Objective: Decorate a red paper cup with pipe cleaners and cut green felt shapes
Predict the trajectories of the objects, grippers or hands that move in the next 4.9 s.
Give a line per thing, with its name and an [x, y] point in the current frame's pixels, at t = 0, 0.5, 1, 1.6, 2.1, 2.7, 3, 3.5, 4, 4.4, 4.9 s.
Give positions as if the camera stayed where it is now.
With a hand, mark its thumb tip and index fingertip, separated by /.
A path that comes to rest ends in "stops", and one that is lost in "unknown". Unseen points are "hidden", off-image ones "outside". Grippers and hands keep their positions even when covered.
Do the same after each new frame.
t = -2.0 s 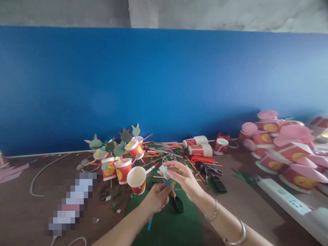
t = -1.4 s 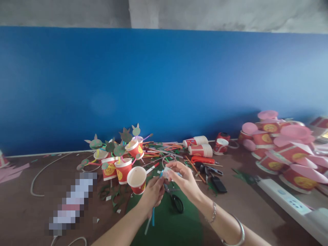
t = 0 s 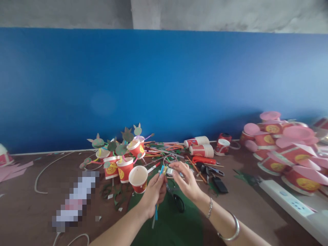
bundle of blue, yellow and white straws: [158, 194] [159, 194] [159, 198] [161, 202] [159, 201] [159, 203] [158, 204] [156, 200] [159, 202] [158, 200] [158, 199]
small roll of clear tape: [172, 173] [172, 173] [168, 175] [169, 176] [167, 175] [165, 176] [165, 177] [166, 175] [171, 180] [174, 180] [174, 177]
left hand: [165, 173]/[165, 182] [165, 174]/[166, 184] [171, 180]/[170, 192] [176, 185]/[174, 199] [175, 181]/[175, 188] [175, 183]/[175, 191] [176, 186]/[175, 195] [166, 176]/[165, 182] [169, 177]/[168, 184] [168, 176]/[167, 183] [167, 174]/[166, 183]
right hand: [174, 172]/[170, 168] [174, 173]/[169, 169] [175, 178]/[165, 170] [171, 173]/[167, 168] [167, 174]/[165, 169] [166, 177]/[164, 171] [166, 174]/[164, 169] [168, 175]/[166, 171] [170, 178]/[169, 177] [173, 178]/[173, 176] [175, 176]/[173, 173]

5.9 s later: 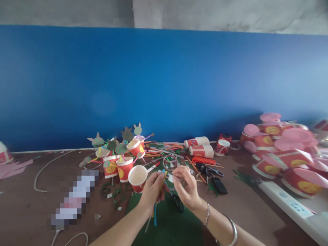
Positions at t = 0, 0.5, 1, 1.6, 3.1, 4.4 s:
bundle of blue, yellow and white straws: [156, 198] [157, 198] [158, 198] [158, 202] [157, 207] [156, 200]
small roll of clear tape: [173, 178] [173, 177] [174, 176] [167, 174] [168, 175] [169, 176]
left hand: [165, 172]/[165, 180] [165, 173]/[166, 181] [164, 173]/[165, 180] [169, 179]/[171, 188] [177, 190]/[175, 197] [165, 178]/[167, 183]
right hand: [175, 177]/[173, 176] [176, 177]/[174, 174] [175, 176]/[172, 172] [169, 177]/[166, 172] [169, 176]/[164, 167] [171, 176]/[166, 173]

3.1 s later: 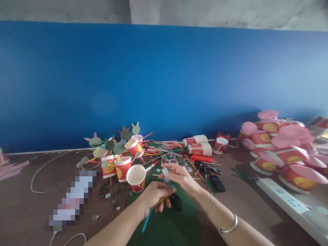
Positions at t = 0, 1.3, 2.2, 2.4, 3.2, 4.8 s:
bundle of blue, yellow and white straws: [156, 206] [155, 199] [153, 200] [152, 199] [151, 185] [146, 188]
small roll of clear tape: [166, 174] [167, 175] [171, 179] [170, 182] [168, 186] [173, 193]
black-handled scissors: [175, 201] [175, 201] [175, 201] [175, 201] [184, 198] hidden
left hand: [175, 188]/[174, 196] [163, 177]/[165, 182] [162, 170]/[163, 179] [163, 171]/[162, 177] [168, 178]/[166, 182] [170, 185]/[173, 185]
right hand: [167, 174]/[162, 166] [169, 175]/[165, 171] [173, 168]/[169, 167] [176, 180]/[174, 185] [186, 190]/[175, 182] unknown

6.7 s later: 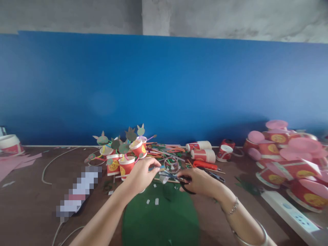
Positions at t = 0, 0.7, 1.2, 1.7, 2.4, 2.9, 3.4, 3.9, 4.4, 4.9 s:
bundle of blue, yellow and white straws: [151, 172] [161, 191] [162, 189] [169, 177] [171, 192] [175, 190] [173, 187] [174, 185] [166, 174] [170, 175]
small roll of clear tape: [164, 178] [169, 193] stops
black-handled scissors: [179, 180] [178, 179] [179, 189] [180, 196] stops
left hand: [159, 168]/[160, 169] [166, 171]/[164, 169] [168, 169]/[163, 169] [170, 172]/[168, 172] [175, 175]/[169, 174] [173, 186]/[183, 185] [166, 164]/[168, 169] [172, 171]/[170, 175] [164, 162]/[164, 166] [168, 166]/[167, 169]
right hand: [183, 187]/[180, 182] [181, 181]/[177, 172] [179, 185]/[175, 175] [171, 169]/[167, 170] [174, 167]/[173, 171] [178, 162]/[178, 166] [175, 165]/[174, 169] [173, 167]/[172, 171] [166, 183]/[166, 177] [181, 165]/[183, 169]

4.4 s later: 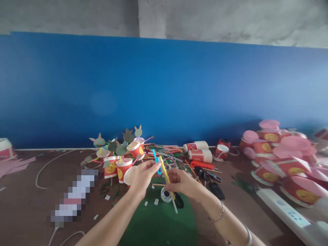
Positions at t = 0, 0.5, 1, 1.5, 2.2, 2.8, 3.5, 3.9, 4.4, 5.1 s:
left hand: [162, 163]/[162, 167] [165, 167]/[164, 170] [168, 169]/[168, 170] [164, 165]/[162, 172] [166, 167]/[166, 169] [164, 164]/[162, 169] [164, 166]/[162, 171] [160, 163]/[158, 167] [164, 164]/[161, 170] [163, 164]/[158, 171]
right hand: [164, 184]/[164, 178] [178, 166]/[181, 169] [172, 168]/[168, 168] [171, 171]/[165, 164] [172, 169]/[166, 165] [168, 172]/[168, 163] [170, 169]/[173, 162] [172, 167]/[173, 162] [175, 163]/[172, 168] [171, 175]/[167, 174]

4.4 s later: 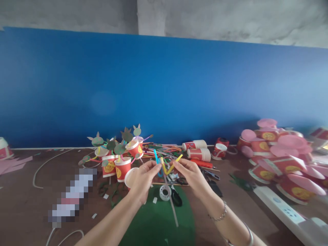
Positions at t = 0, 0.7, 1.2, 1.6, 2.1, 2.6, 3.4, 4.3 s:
bundle of blue, yellow and white straws: [165, 172] [165, 175] [166, 176] [165, 173] [166, 175] [166, 175] [167, 180] [175, 164]
left hand: [162, 163]/[159, 169] [161, 163]/[157, 169] [165, 165]/[160, 171] [163, 163]/[160, 168] [164, 164]/[164, 168] [169, 168]/[166, 173] [172, 173]/[169, 182] [136, 187]/[126, 168]
right hand: [173, 162]/[170, 167] [169, 173]/[166, 173] [170, 173]/[167, 178] [172, 166]/[171, 167] [172, 166]/[172, 176] [169, 170]/[171, 179] [166, 172]/[166, 178] [182, 157]/[183, 159]

